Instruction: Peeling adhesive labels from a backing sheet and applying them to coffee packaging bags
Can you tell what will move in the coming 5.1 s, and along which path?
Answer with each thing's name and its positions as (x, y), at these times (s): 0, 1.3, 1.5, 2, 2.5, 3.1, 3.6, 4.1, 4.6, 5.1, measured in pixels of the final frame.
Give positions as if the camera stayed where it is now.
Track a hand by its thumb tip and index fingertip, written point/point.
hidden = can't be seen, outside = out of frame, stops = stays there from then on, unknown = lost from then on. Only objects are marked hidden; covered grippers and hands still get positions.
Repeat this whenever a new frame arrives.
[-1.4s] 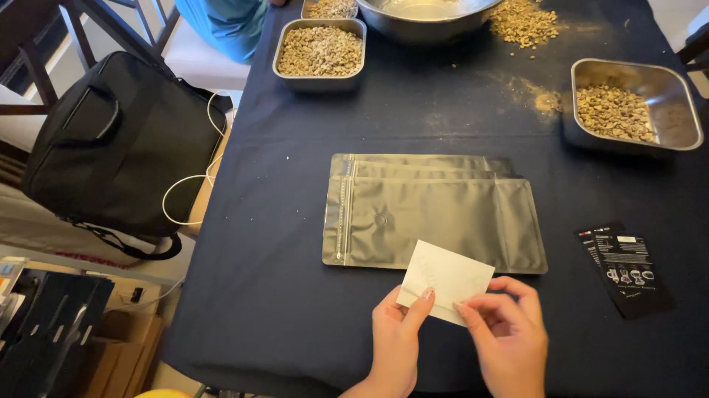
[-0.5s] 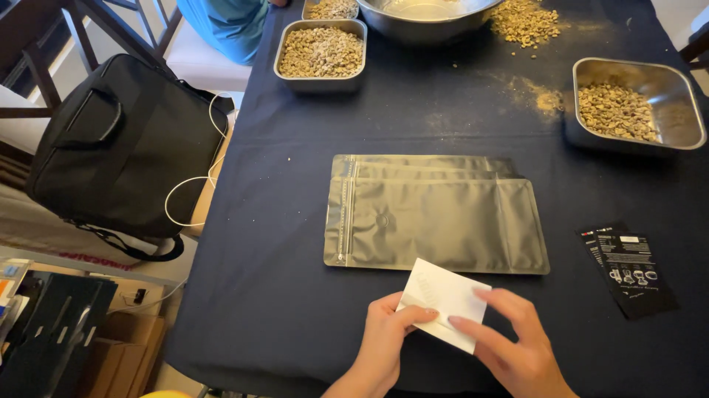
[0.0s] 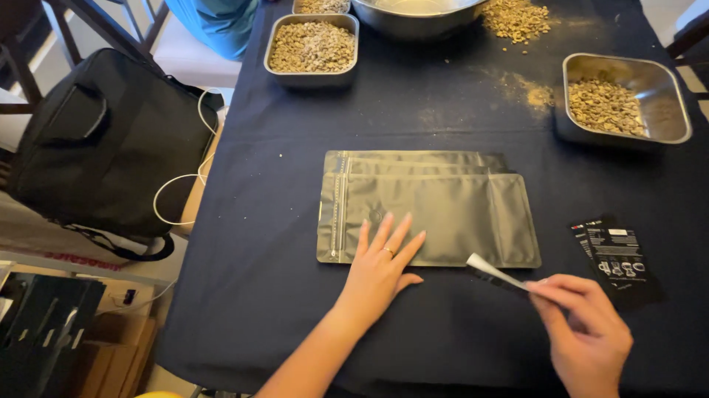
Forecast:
black printed adhesive label: (497, 276) (444, 298) stops
black zip coffee bag: (429, 220) (422, 299) stops
left hand: (420, 279)/(423, 236) (419, 298)/(416, 266) (419, 298)/(415, 267) (418, 289)/(413, 286) (421, 289)/(412, 290) (420, 287)/(412, 290) (419, 287)/(412, 290) (424, 307)/(403, 278) (428, 304)/(407, 272) (455, 328)/(459, 285)
right hand: (534, 292)/(533, 286) (466, 296)/(479, 296) (472, 297)/(479, 287) (472, 312)/(468, 285) stops

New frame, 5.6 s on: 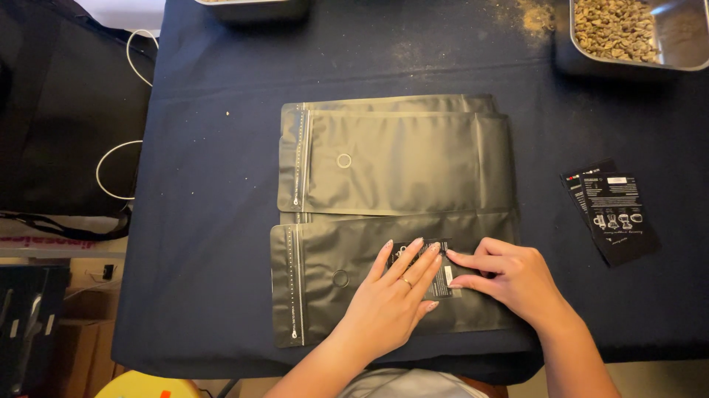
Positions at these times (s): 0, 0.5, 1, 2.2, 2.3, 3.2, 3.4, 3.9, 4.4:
white label backing sheet: hidden hidden hidden (427, 251) (424, 270) (571, 198) stops
left hand: (437, 303)/(439, 258) (437, 303)/(439, 260) (437, 307)/(439, 261) (403, 236)/(400, 254) (404, 241)/(402, 252) (425, 310)/(416, 244) (425, 324)/(430, 263) (398, 371)/(411, 305) (392, 391)/(402, 312)
right hand: (455, 284)/(449, 253) (455, 284)/(449, 254) (453, 279)/(448, 240) (445, 255)/(440, 255) (446, 286)/(443, 285) (438, 289)/(459, 262) (445, 304)/(464, 266) (425, 319)/(411, 260) (386, 303)/(389, 254)

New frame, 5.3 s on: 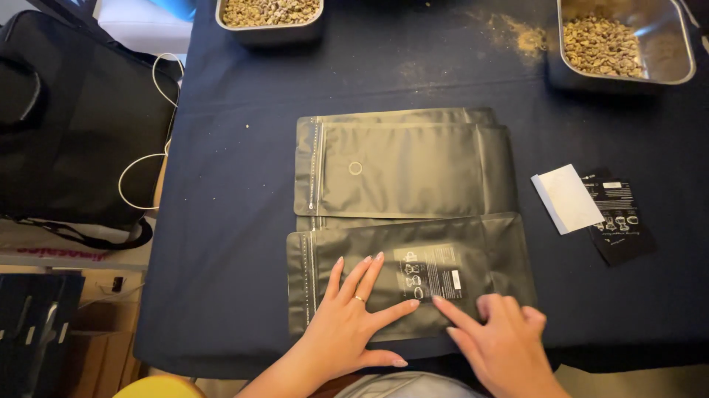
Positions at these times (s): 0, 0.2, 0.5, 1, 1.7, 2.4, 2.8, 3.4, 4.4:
black printed adhesive label: (429, 273) (430, 273) (417, 311) (271, 228) (412, 125) stops
black zip coffee bag: (410, 277) (409, 278) (400, 318) (275, 237) (399, 132) stops
black zip coffee bag: (404, 170) (404, 170) (404, 170) (400, 174) (411, 284) stops
black printed adhesive label: (619, 222) (619, 222) (619, 222) (619, 222) (619, 222) (676, 216) (499, 314) (410, 266) (417, 273)
left hand: (409, 365)/(419, 302) (408, 360)/(420, 303) (383, 370)/(399, 353) (186, 305)/(223, 268) (375, 191)/(389, 152) (425, 328)/(428, 260) (475, 334)/(484, 329) (446, 316)/(429, 278) (459, 323)/(428, 290)
right hand: (452, 333)/(439, 300) (492, 324)/(478, 296) (553, 305)/(546, 275) (463, 227)/(451, 198) (541, 300)/(543, 275) (699, 234)/outside (501, 324)/(482, 302) (471, 318)/(465, 314) (478, 337)/(470, 333)

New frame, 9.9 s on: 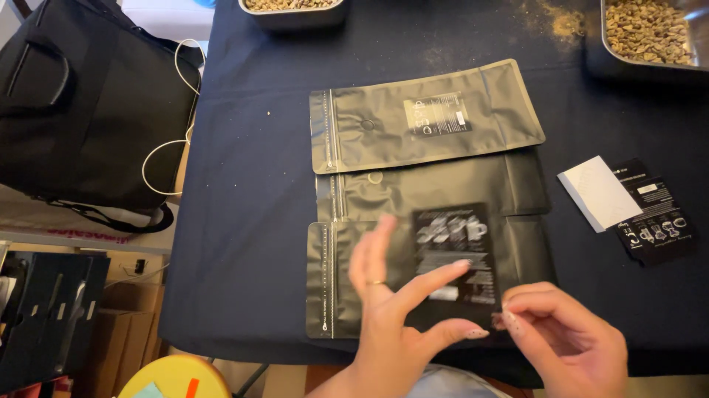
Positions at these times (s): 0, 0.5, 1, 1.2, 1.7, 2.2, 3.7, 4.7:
black printed adhesive label: (454, 260) (510, 284) (480, 266) (489, 272) (471, 276) (462, 267) (438, 289) (451, 276)
white label backing sheet: hidden hidden (470, 295) (474, 302) (468, 289) (462, 272) hidden hidden
left hand: (478, 323)/(462, 270) (481, 323)/(483, 305) (435, 289)/(439, 292) (447, 309)/(441, 312) (458, 302)/(460, 277) (455, 297)/(451, 274) (424, 281)/(407, 246) (440, 266)/(407, 227)
right hand: (509, 319)/(502, 316) (486, 327)/(482, 328) (507, 318)/(504, 319) (518, 301)/(504, 292) (472, 300)/(470, 304) (470, 298)/(494, 283) (566, 281)/(571, 274) (482, 292)/(479, 263)

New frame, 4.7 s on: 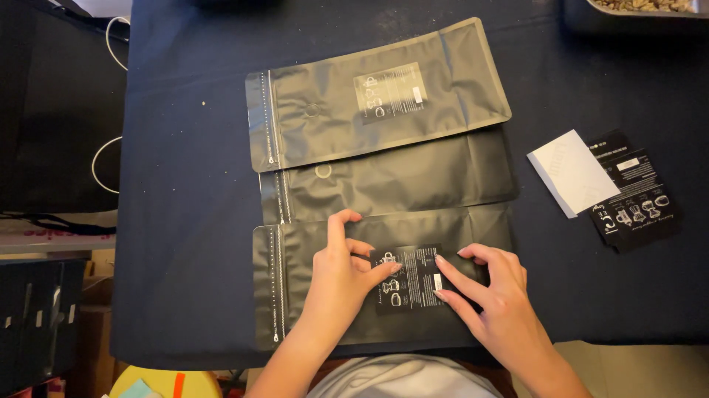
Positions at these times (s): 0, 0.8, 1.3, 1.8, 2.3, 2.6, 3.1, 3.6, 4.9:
left hand: (397, 268)/(361, 226) (397, 267)/(361, 222) (398, 267)/(362, 221) (398, 268)/(363, 223) (432, 341)/(430, 282) (433, 353)/(419, 277) (445, 345)/(424, 265) (442, 320)/(407, 257) (406, 269)/(404, 253)
right hand: (443, 292)/(439, 262) (444, 291)/(439, 262) (448, 289)/(439, 260) (444, 292)/(439, 263) (444, 291)/(439, 260) (445, 291)/(439, 261) (447, 284)/(436, 248) (459, 267)/(447, 241) (507, 381)/(499, 371)

